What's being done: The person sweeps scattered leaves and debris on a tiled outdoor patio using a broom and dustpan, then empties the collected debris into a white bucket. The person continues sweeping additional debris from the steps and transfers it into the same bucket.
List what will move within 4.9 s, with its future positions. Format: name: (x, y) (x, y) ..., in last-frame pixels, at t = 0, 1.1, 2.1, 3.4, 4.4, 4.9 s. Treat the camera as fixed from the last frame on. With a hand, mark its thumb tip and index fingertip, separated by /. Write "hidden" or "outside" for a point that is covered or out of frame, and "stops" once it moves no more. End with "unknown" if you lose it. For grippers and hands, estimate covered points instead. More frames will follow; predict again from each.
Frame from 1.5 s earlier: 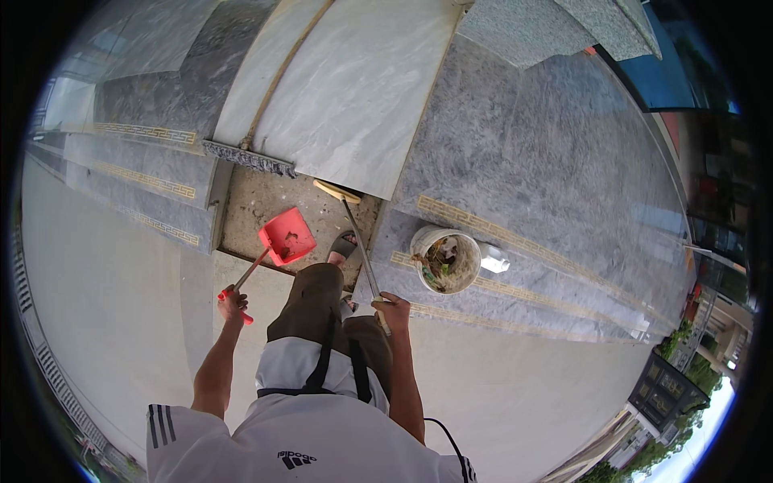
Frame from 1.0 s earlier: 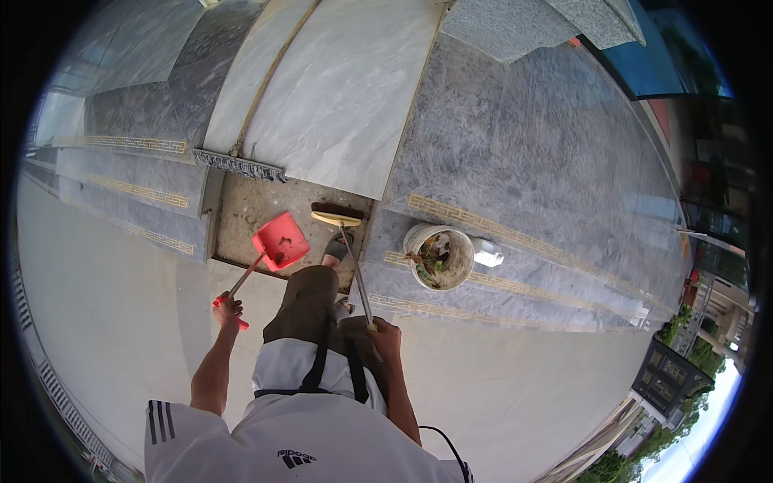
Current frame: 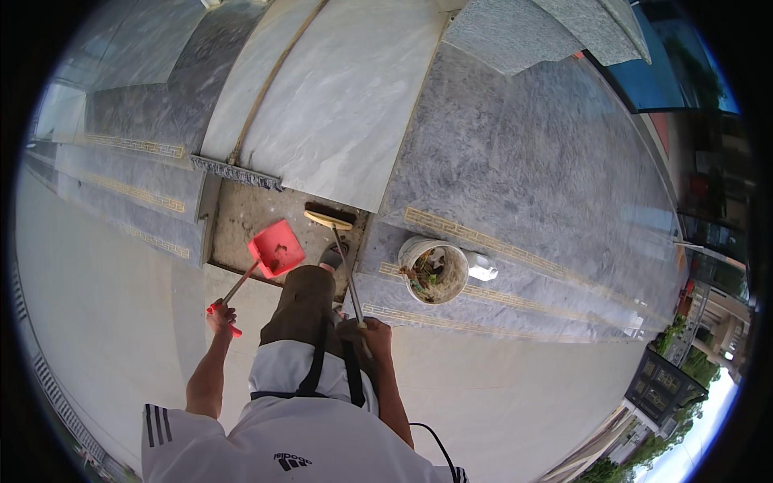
red long-handled dustpan: (277, 249) (269, 275) (260, 278) (272, 272) (262, 254) (257, 267)
yellow broom with metal handle: (336, 231) (331, 257) (328, 253) (351, 274) (324, 244) (323, 267)
left hand: (224, 304)/(223, 297) (230, 311)/(228, 303) (233, 312)/(234, 310) (231, 302)/(231, 298) (221, 290)/(220, 283) (227, 290)/(226, 291)
right hand: (359, 328)/(365, 318) (348, 356)/(354, 346) (330, 353)/(339, 341) (341, 329)/(340, 331) (325, 317)/(326, 319) (326, 315)/(322, 320)

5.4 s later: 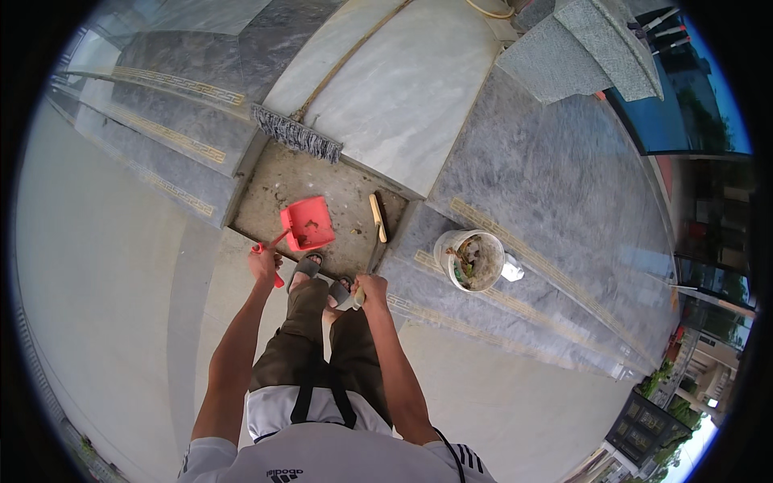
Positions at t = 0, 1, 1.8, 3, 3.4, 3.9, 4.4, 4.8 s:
red long-handled dustpan: (307, 223) (294, 211) (297, 217) (330, 241) (363, 277) (349, 300) (352, 308) (361, 317)
yellow broom with metal handle: (378, 229) (342, 222) (333, 236) (374, 296) (376, 341) (415, 353) (432, 374) (490, 407)
left hand: (272, 247)/(272, 249) (269, 230)/(270, 230) (258, 238)/(257, 234) (247, 252)/(249, 242) (249, 286)/(253, 271) (284, 293)/(284, 283) (312, 291)/(310, 282) (320, 296)/(317, 290)
right hand: (357, 274)/(358, 278) (324, 295)/(324, 296) (304, 315)/(305, 316) (327, 393)/(326, 388) (323, 426)/(324, 420) (338, 446)/(343, 433) (336, 475)/(344, 461) outside

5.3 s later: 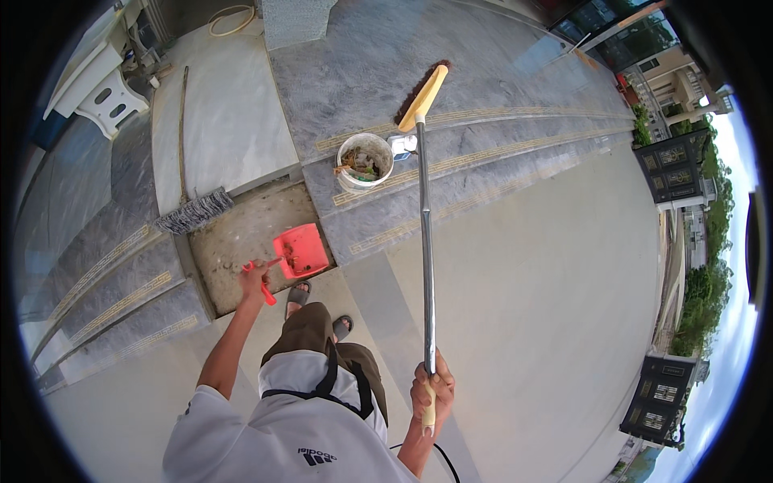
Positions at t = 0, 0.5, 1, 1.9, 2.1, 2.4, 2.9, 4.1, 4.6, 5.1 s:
red long-handled dustpan: (301, 251) (291, 231) (285, 155) (388, 144) (391, 144) (391, 155) (406, 173) (437, 215) (423, 178) (439, 173)
yellow broom with metal handle: (420, 128) (373, 133) (387, 145) (416, 186) (419, 189) (427, 182) (431, 190) (435, 211) (459, 183) (467, 179)
left hand: (265, 263)/(262, 259) (243, 260)/(240, 253) (222, 234)/(219, 222) (348, 284)/(357, 278) (336, 278)/(347, 271) (348, 276)/(352, 270) (378, 261)/(375, 256) (431, 163)/(416, 164) (382, 84)/(361, 97) (385, 96)/(373, 103)
right hand: (434, 377)/(434, 348) (401, 339)/(399, 314) (392, 312)/(394, 295) (408, 324)/(407, 310) (410, 328)/(410, 314) (418, 335)/(417, 320) (417, 338)/(417, 321) (420, 343)/(421, 325) (432, 346)/(434, 327) (442, 354)/(438, 335)

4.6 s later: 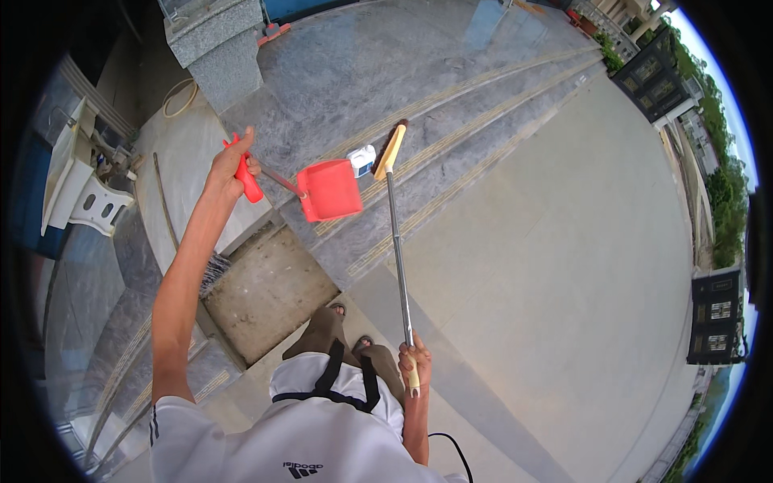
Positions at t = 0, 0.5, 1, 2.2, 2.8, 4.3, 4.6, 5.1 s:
red long-handled dustpan: (327, 190) (323, 181) (368, 182) (528, 144) (562, 165) (583, 123) (581, 115) (579, 107)
yellow broom with metal handle: (390, 178) (397, 170) (427, 315) (526, 227) (594, 202) (607, 125) (600, 114) (582, 108)
left hand: (251, 127)/(243, 145) (241, 141)/(238, 150) (236, 246)/(233, 236) (502, 149)/(496, 146) (549, 147)/(546, 145) (573, 114)/(574, 117) (572, 107)/(573, 110) (573, 101)/(574, 104)
right hand: (412, 349)/(412, 329) (423, 356)/(415, 337) (434, 363)/(431, 366) (524, 281)/(519, 281) (589, 226)/(588, 228) (618, 142)/(615, 147) (610, 128)/(608, 133) (597, 126)/(594, 127)

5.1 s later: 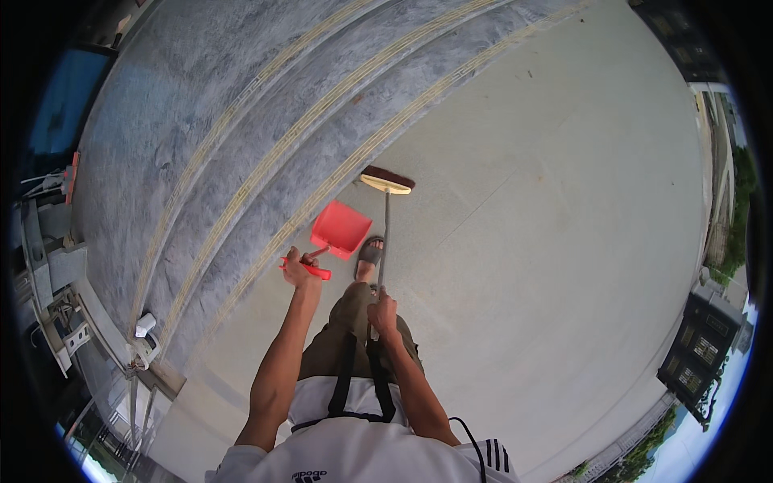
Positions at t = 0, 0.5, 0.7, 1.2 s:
red long-handled dustpan: (339, 231) (342, 224) (351, 221) (459, 171)
yellow broom with metal handle: (388, 196) (373, 240) (394, 228) (548, 186)
left hand: (290, 248)/(296, 254) (296, 253)/(297, 255) (306, 255)/(307, 257) (410, 181)/(413, 186)
right hand: (375, 304)/(384, 287) (419, 321)/(411, 308) (448, 320)/(439, 305) (562, 283)/(558, 270)

